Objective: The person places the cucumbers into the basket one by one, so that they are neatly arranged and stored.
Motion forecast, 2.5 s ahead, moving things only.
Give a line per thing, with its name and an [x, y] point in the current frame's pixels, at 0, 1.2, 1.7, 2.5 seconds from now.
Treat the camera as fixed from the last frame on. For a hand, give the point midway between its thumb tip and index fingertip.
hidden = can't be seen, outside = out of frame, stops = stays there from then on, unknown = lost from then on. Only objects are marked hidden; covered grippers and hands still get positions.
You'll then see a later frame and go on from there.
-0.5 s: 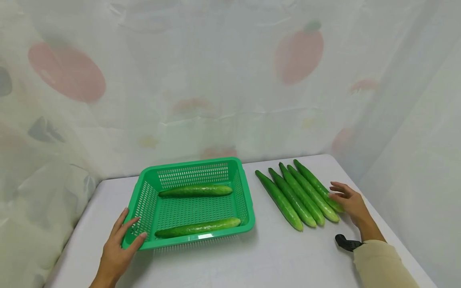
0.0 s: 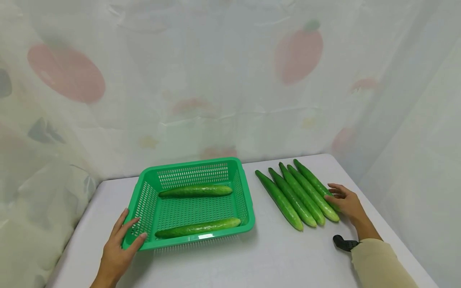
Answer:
green cucumber: [318, 185] [315, 171] [299, 160] [257, 154]
right hand: [323, 191] [327, 181] [315, 170] [277, 159]

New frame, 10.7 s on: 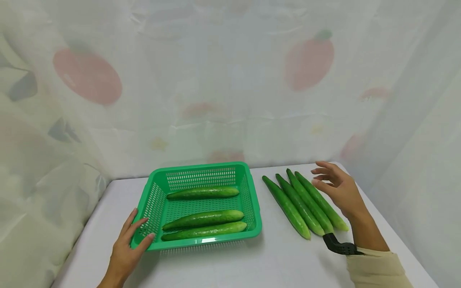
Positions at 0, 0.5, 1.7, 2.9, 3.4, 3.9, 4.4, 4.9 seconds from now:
green cucumber: [321, 200] [321, 200] [319, 199] [321, 189] [315, 180] [302, 173] [287, 167] [271, 164]
right hand: [311, 172] [321, 182] [321, 201] [329, 197] [325, 189] [316, 182] [304, 175] [287, 174]

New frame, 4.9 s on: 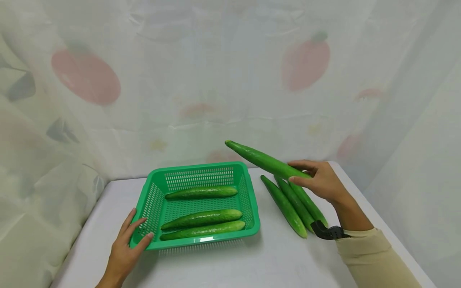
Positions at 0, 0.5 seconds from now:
green cucumber: [269, 162] [243, 161]
right hand: [285, 173] [259, 169]

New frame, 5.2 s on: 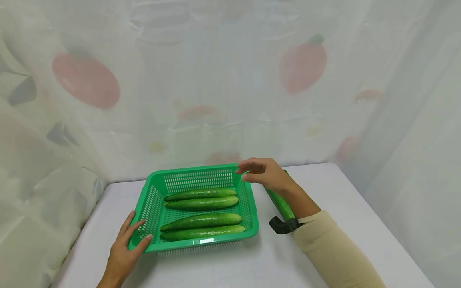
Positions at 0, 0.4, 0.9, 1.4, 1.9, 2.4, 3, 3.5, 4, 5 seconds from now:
green cucumber: hidden hidden [306, 203] [306, 203] [306, 203] [306, 203] [304, 200] [305, 200] [311, 194] [299, 173]
right hand: [235, 174] [248, 173] [275, 176] [300, 186] [309, 193] [312, 202] [308, 209] [312, 208] [320, 203] [315, 183]

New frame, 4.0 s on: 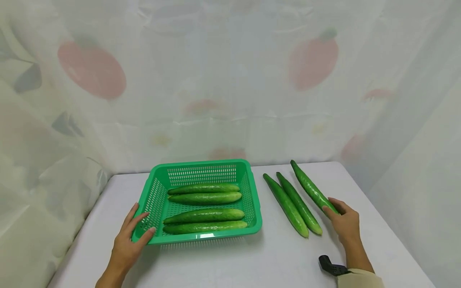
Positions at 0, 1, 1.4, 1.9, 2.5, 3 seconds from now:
green cucumber: [316, 193] [306, 171] [291, 163] [271, 161] [242, 167] [218, 177]
right hand: [323, 202] [321, 182] [308, 173] [292, 169] [263, 168] [238, 175]

